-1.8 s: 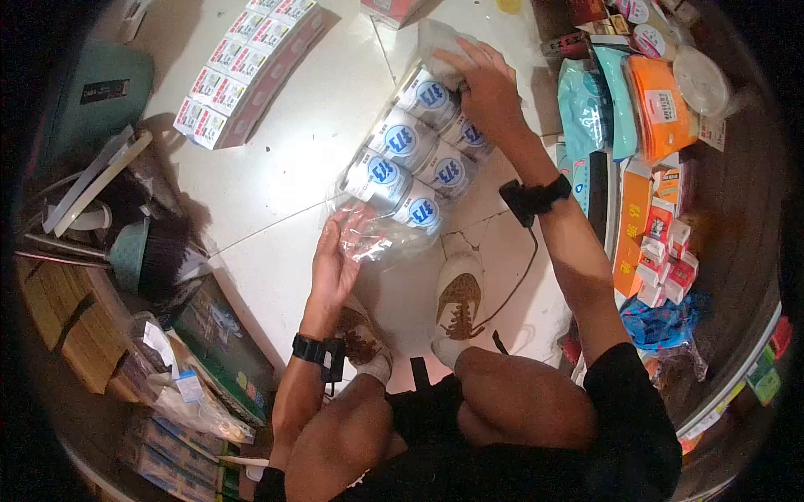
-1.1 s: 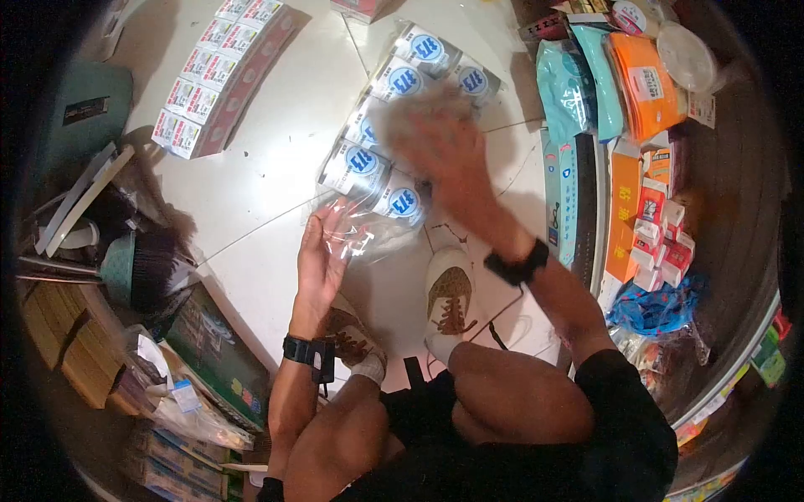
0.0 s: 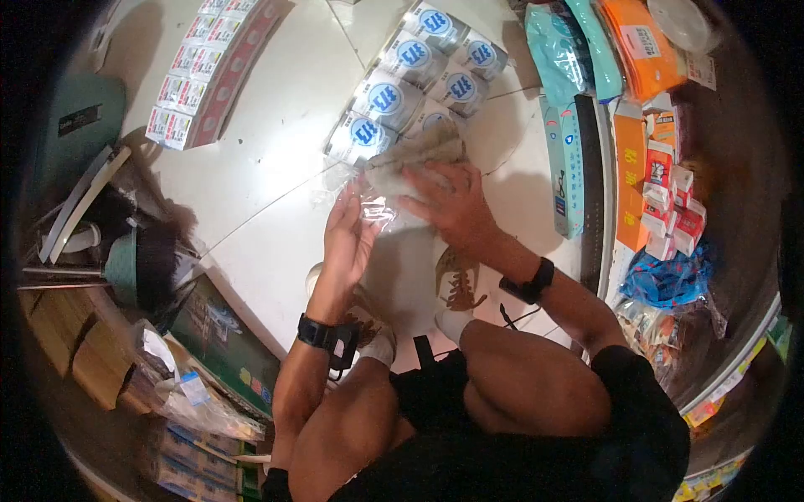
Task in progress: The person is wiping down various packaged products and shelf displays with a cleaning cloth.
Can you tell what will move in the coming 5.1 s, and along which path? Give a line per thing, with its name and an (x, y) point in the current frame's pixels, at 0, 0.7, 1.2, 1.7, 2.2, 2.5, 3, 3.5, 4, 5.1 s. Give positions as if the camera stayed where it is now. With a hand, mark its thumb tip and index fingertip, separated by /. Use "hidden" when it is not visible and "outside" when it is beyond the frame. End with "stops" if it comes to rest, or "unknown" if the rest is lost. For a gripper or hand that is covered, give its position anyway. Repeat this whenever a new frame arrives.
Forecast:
grey cleaning cloth: (415, 158) (473, 18) (494, 91) (495, 111) (502, 105) (487, 91) (322, 120) (279, 133) outside (419, 21)
clear plastic pack of garbage bag rolls: (412, 95) (376, 104) (374, 111) (374, 111) (376, 98) (341, 72) (315, 71) (316, 55) (318, 72) (310, 71)
left hand: (351, 192)/(360, 174) (309, 204)/(314, 190) (270, 197)/(246, 173) (362, 240)/(343, 193) (331, 209)/(334, 201) (272, 199)/(271, 207) (303, 230)/(261, 220) (270, 225)/(268, 220) (264, 228)/(254, 227) (325, 199)/(243, 143)
right hand: (433, 204)/(404, 190) (502, 53)/(476, 9) (519, 131)/(495, 78) (516, 141)/(496, 91) (518, 137)/(509, 86) (505, 128)/(495, 73) (379, 153)/(323, 132) (307, 197)/(279, 179) (350, 28)/(313, 14) (424, 48)/(433, 3)

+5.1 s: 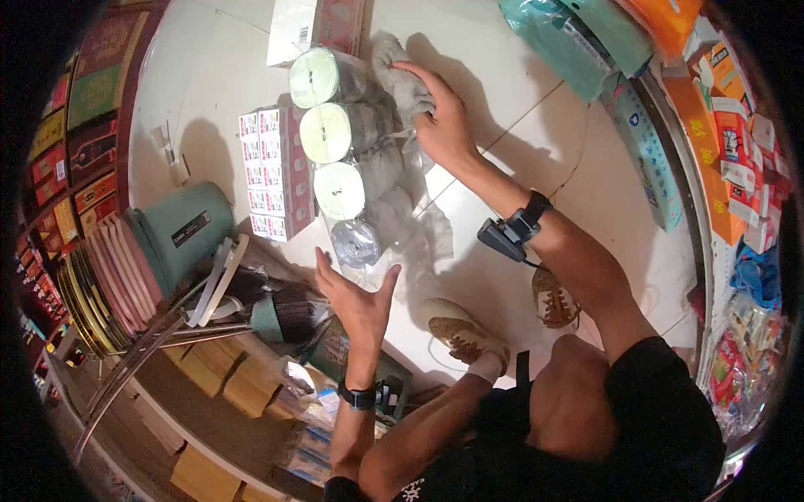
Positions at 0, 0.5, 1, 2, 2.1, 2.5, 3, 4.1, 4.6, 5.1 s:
grey cleaning cloth: (402, 88) (428, 90) (423, 108) (423, 127) (419, 129) (415, 139) (430, 192) (354, 83) (402, 227) (349, 81)
clear plastic pack of garbage bag rolls: (352, 161) (352, 161) (352, 161) (351, 159) (348, 163) (351, 156) (353, 154) (345, 157) (333, 162) (331, 162)
left hand: (397, 266)/(318, 247) (392, 324)/(380, 329) (432, 300)/(416, 281) (398, 303)/(406, 290) (400, 297)/(403, 296) (404, 267)/(396, 257) (404, 283)/(391, 248) (407, 292)/(376, 248) stops
right hand: (424, 109)/(401, 63) (442, 107)/(425, 62) (439, 117)/(415, 75) (436, 129)/(414, 94) (433, 132)/(409, 98) (433, 144)/(405, 109) (453, 215)/(426, 171) (366, 87)/(335, 50) (434, 255)/(390, 237) (351, 87)/(338, 54)

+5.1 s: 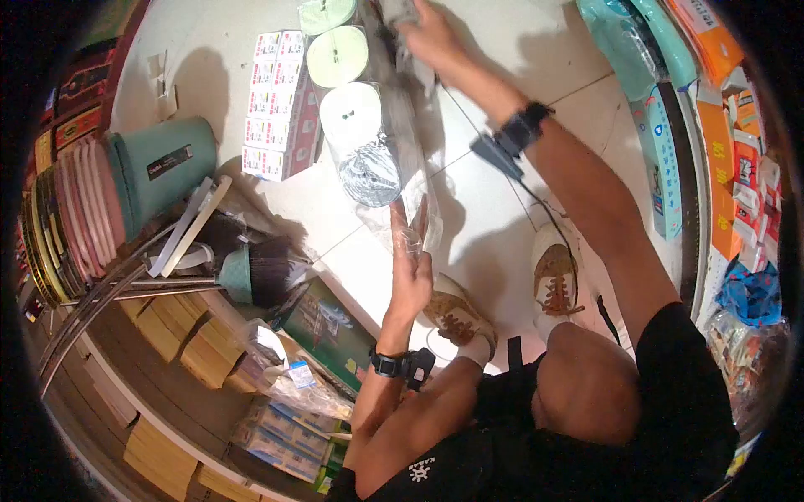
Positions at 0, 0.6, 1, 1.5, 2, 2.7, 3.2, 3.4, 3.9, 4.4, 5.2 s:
grey cleaning cloth: (400, 19) (420, 179) (449, 218) (456, 267) (486, 205) (432, 225) (466, 238) (477, 171) (494, 162) (495, 200) (530, 212)
clear plastic pack of garbage bag rolls: (358, 95) (351, 100) (352, 102) (352, 100) (358, 103) (358, 103) (354, 101) (340, 105) stops
left hand: (421, 257)/(391, 196) (417, 249)/(378, 199) (417, 250)/(372, 201) (412, 238)/(366, 203) (414, 256)/(377, 207) (411, 249)/(389, 209) (419, 262)/(399, 224) (414, 286)/(409, 256) (322, 303)/(316, 288) (345, 401)/(305, 386) (397, 256)/(403, 231)
right hand: (401, 25)/outside (453, 216)/(410, 184) (489, 233)/(439, 221) (498, 272)/(453, 269) (525, 220)/(482, 204) (464, 242)/(428, 211) (500, 247)/(460, 223) (509, 193)/(475, 156) (525, 174)/(486, 128) (527, 195)/(489, 155) (527, 185)/(498, 145)

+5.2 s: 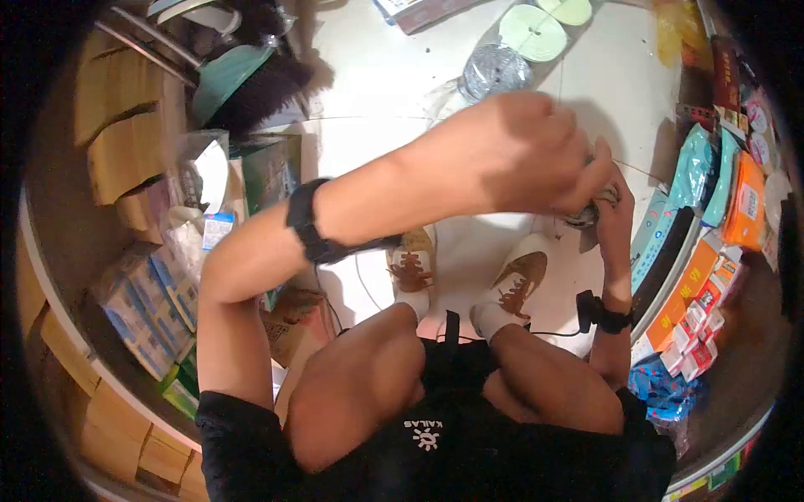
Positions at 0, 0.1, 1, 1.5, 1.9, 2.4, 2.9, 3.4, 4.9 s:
grey cleaning cloth: (590, 211) (584, 209) hidden hidden outside (150, 320) (205, 259) stops
clear plastic pack of garbage bag rolls: (534, 34) (534, 34) (534, 34) (534, 34) (534, 34) (534, 34) (534, 34) (595, 56) (729, 339)
left hand: (554, 156)/(588, 144) (576, 161)/(567, 152) (643, 172)/(635, 165) (652, 120)/(643, 114) (545, 68)/(544, 53) (455, 99)/(437, 65) (431, 84)/(430, 65) (561, 124)/(568, 99) (661, 225)/(654, 225)
right hand: (595, 193)/(596, 152) (599, 190)/(603, 157) (596, 194)/(599, 157) (601, 196)/(610, 164) (652, 52)/outside (161, 329)/(149, 338) (298, 167)/(277, 150) (574, 120)/(623, 94) (721, 385)/(723, 370)

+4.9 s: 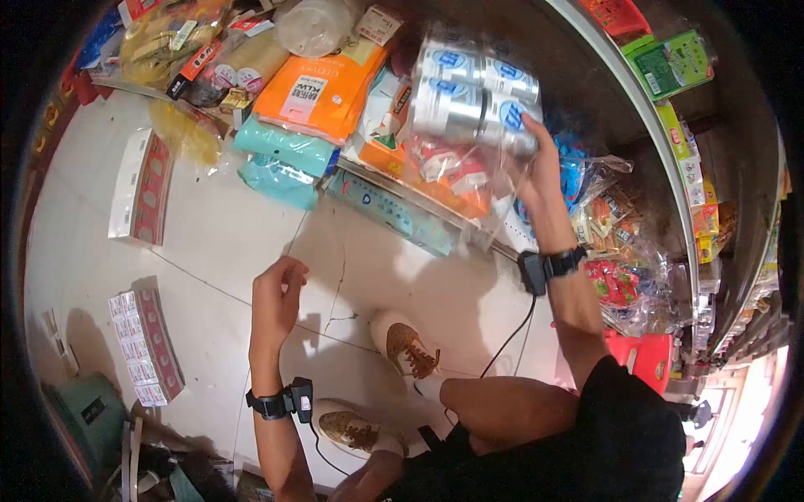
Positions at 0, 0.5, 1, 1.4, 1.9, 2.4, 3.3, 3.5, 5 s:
grey cleaning cloth: outside outside outside outside outside outside outside (191, 357) (240, 283)
clear plastic pack of garbage bag rolls: (475, 100) (417, 82) (410, 94) stops
long light-blue product box: (389, 211) (389, 211) (389, 211) (371, 193) (312, 307) (259, 332) (259, 332) (259, 332) (254, 328)
left hand: (300, 265)/(302, 271) (240, 307)/(249, 311) (194, 363)/(203, 372) (216, 346)/(215, 340) (231, 384)/(227, 376) (250, 449)/(244, 444) (237, 459)/(229, 461) (244, 420)/(216, 417) (249, 394)/(225, 388)
right hand: (523, 115)/(510, 108) (455, 71)/(448, 80) (343, 230)/(342, 209) (384, 220)/(392, 185) (319, 311)/(286, 306) (233, 443)/(228, 448) outside (162, 325)/(168, 356) (257, 285)/(227, 287)

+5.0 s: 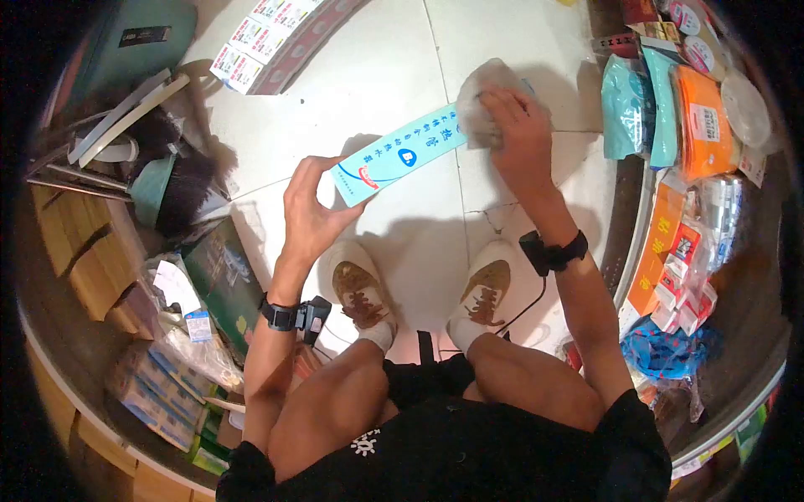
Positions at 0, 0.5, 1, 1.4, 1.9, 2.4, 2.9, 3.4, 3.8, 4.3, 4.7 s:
grey cleaning cloth: (485, 100) (443, 123) (355, 219) (480, 189) (459, 89) (375, 176) (464, 239) (529, 92) (473, 123) (389, 203) (394, 230)
long light-blue product box: (427, 138) (409, 145) (436, 122) (426, 120) (422, 125) (440, 116) (441, 130) (460, 147) (455, 156) (477, 149) (483, 155)
left hand: (360, 192)/(343, 158) (359, 192)/(344, 160) (355, 182)/(346, 162) (362, 184)/(351, 161) (360, 177)/(357, 165) (298, 160)/(358, 174) (366, 199)/(357, 157) (364, 216)/(395, 193) (374, 214)/(397, 195) (387, 248)/(356, 190) (381, 248)/(372, 189)
right hand: (500, 126)/(482, 92) (453, 153)/(427, 127) (376, 233)/(345, 213) (488, 175)/(505, 124) (477, 119)/(463, 80) (384, 212)/(358, 188) (514, 219)/(518, 170) (546, 105)/(546, 74) (497, 143)/(487, 105) (403, 238)/(377, 202) (426, 248)/(397, 214)

